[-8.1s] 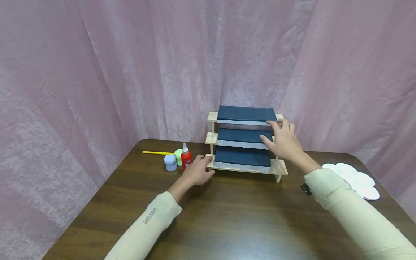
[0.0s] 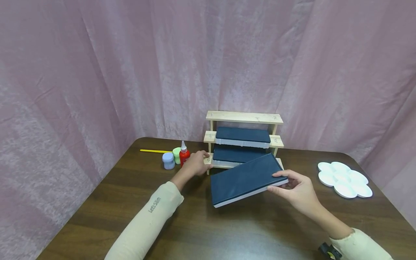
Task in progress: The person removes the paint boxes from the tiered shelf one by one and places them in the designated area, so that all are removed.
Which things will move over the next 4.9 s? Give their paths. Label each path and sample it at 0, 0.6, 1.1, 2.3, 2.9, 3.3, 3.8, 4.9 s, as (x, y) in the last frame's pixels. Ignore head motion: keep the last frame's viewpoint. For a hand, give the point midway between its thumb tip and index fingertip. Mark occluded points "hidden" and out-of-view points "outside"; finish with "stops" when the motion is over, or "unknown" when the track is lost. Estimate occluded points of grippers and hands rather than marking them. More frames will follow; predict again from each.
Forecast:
dark blue paint box: (248, 181) (245, 185) (243, 184) (239, 186) (237, 187) (237, 187) (236, 187) (233, 190)
right hand: (269, 182) (263, 184) (260, 184) (259, 188) (260, 185) (261, 186) (260, 190) (257, 195)

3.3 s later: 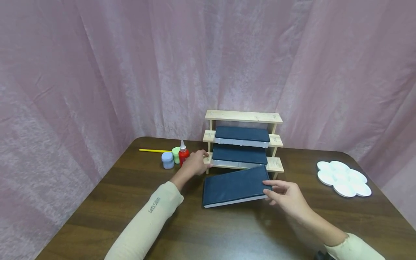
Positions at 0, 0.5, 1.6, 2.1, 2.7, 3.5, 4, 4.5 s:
right hand: (261, 186) (260, 189) (257, 194) (256, 195) (256, 196) (259, 192) (262, 181) (267, 165)

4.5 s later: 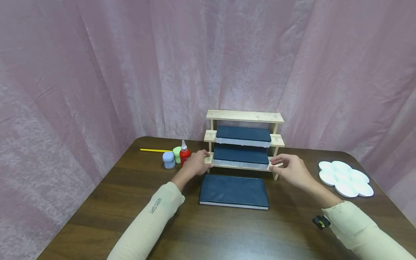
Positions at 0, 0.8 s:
right hand: (268, 165) (265, 144)

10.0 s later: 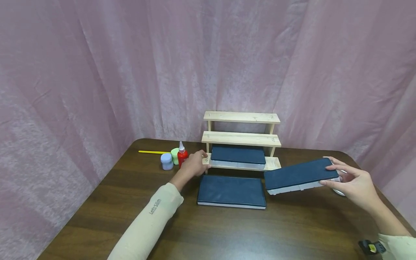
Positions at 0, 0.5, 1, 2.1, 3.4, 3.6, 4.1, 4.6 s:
dark blue paint box: (301, 176) (300, 178) (300, 180) (299, 182) (299, 188) (298, 190) stops
right hand: (323, 175) (320, 177) (319, 177) (320, 181) (316, 186) (316, 187) (314, 189) (312, 190)

